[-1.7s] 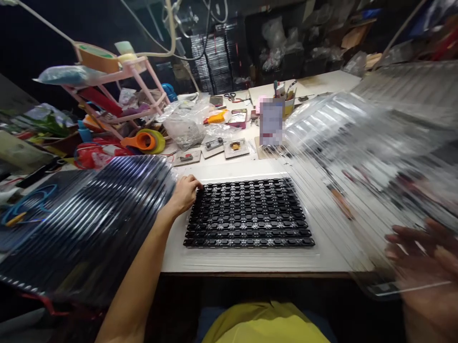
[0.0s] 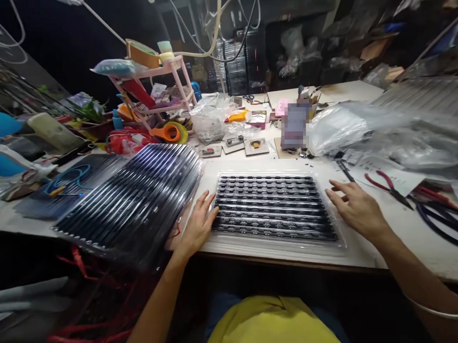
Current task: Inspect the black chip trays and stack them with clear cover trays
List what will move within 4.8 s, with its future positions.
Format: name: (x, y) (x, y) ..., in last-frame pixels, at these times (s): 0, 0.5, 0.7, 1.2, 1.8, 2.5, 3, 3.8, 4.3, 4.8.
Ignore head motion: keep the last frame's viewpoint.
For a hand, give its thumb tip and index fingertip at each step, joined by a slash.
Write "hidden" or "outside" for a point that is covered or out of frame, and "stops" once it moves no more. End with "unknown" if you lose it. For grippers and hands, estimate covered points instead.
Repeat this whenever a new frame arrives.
black chip tray: (272, 207) (266, 206) (269, 207) (274, 220) (285, 194) (267, 212) (268, 208) (264, 211) (320, 253) (392, 327)
clear ribbed cover tray: (273, 207) (267, 205) (271, 207) (278, 221) (291, 193) (270, 213) (271, 210) (266, 213) (353, 271) outside
left hand: (217, 207)/(217, 194) (230, 207)/(225, 192) (240, 200)/(231, 183) (211, 227)/(222, 209) (207, 197)/(210, 193) (247, 193)/(244, 181) (271, 208)/(260, 182) (228, 199)/(226, 185) unknown

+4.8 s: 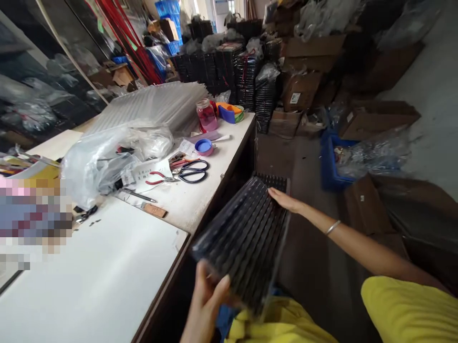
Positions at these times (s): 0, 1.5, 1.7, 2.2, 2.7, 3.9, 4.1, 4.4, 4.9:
black chip tray: (247, 243) (267, 213) (267, 214) (267, 214) (267, 211) (269, 203) (267, 204) hidden hidden
clear ribbed cover tray: (247, 243) (267, 213) (267, 214) (267, 214) (267, 211) (269, 203) (267, 204) hidden hidden
left hand: (228, 274)/(213, 257) (246, 235)/(241, 237) (246, 236)/(241, 237) (245, 236)/(241, 236) (246, 230)/(248, 231) (252, 199)/(250, 197) (253, 195)/(252, 194) (223, 307)/(225, 281) unknown

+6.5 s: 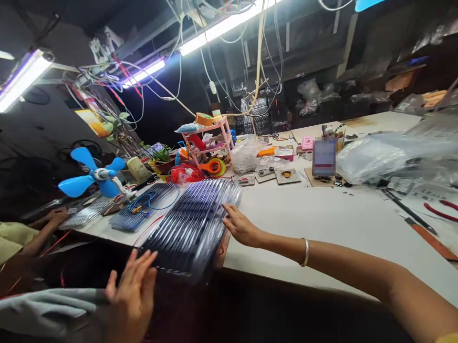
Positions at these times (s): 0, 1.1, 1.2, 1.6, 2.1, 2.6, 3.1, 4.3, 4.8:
black chip tray: (192, 224) (261, 233) (279, 240) (305, 239) (306, 234) (316, 234) (310, 235) (334, 250) (335, 250)
clear ribbed cover tray: (192, 222) (259, 232) (275, 240) (302, 239) (305, 236) (198, 196) (203, 202) stops
right hand: (225, 222)/(220, 206) (341, 256)/(321, 242) (373, 263)/(352, 249) (376, 254)/(374, 246) (373, 244)/(367, 229) (405, 250)/(395, 235) (398, 257)/(389, 241) (411, 250)/(411, 241) (419, 261)/(420, 250)

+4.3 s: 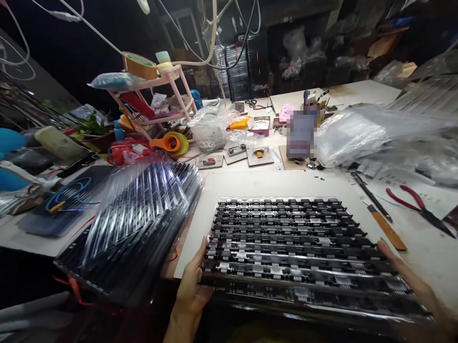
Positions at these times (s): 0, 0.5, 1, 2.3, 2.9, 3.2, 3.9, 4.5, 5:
black chip tray: (297, 252) (298, 252) (283, 249) (277, 243) (290, 246) (282, 237) (272, 235) (267, 231) (278, 231)
left hand: (210, 245)/(215, 234) (212, 237)/(218, 220) (214, 239)/(214, 223) (218, 235)/(215, 219) (219, 238)/(219, 220) (208, 238)/(212, 223) (209, 244)/(207, 226) (211, 239)/(210, 225) (219, 240)/(218, 224)
right hand: (374, 256)/(370, 237) (376, 261)/(375, 242) (367, 244)/(346, 231) (357, 238)/(343, 240) (364, 244)/(351, 233) (368, 245)/(353, 233) (350, 238)/(339, 231) (354, 237)/(339, 225) (361, 239)/(341, 228)

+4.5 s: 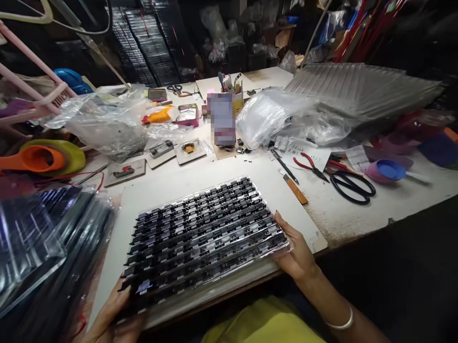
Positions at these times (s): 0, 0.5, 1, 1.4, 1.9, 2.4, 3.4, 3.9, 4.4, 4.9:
black chip tray: (200, 238) (211, 233) (212, 230) (210, 229) (211, 225) (202, 226) (196, 227) (192, 230) (198, 231) (204, 250)
left hand: (128, 282)/(126, 263) (136, 281)/(137, 257) (132, 300)/(133, 263) (143, 281)/(142, 258) (149, 283)/(142, 257) (120, 288)/(132, 258) (109, 304)/(117, 300) (110, 300)/(117, 296) (112, 297)/(120, 299) (105, 287)/(117, 262)
right hand: (272, 213)/(261, 206) (277, 212)/(263, 208) (285, 214)/(273, 205) (280, 216)/(269, 208) (281, 218)/(269, 210) (278, 216)/(267, 216) (281, 219)/(269, 228) (282, 224)/(268, 233) (281, 226)/(270, 231) (258, 301)/(251, 313)

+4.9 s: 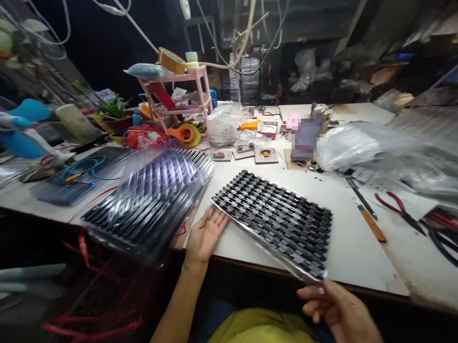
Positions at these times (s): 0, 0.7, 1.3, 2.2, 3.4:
black chip tray: (278, 219) (268, 218) (266, 210) (274, 212) (275, 213)
clear ribbed cover tray: (157, 181) (157, 181) (157, 181) (157, 181) (171, 167)
left hand: (211, 210)/(217, 201) (230, 228)/(221, 212) (263, 180)/(256, 169) (224, 224)/(216, 198) (202, 188)/(205, 178)
right hand: (318, 276)/(305, 286) (320, 221)/(312, 213) (266, 301)/(250, 267) (351, 233)/(344, 230) (350, 235)/(342, 227)

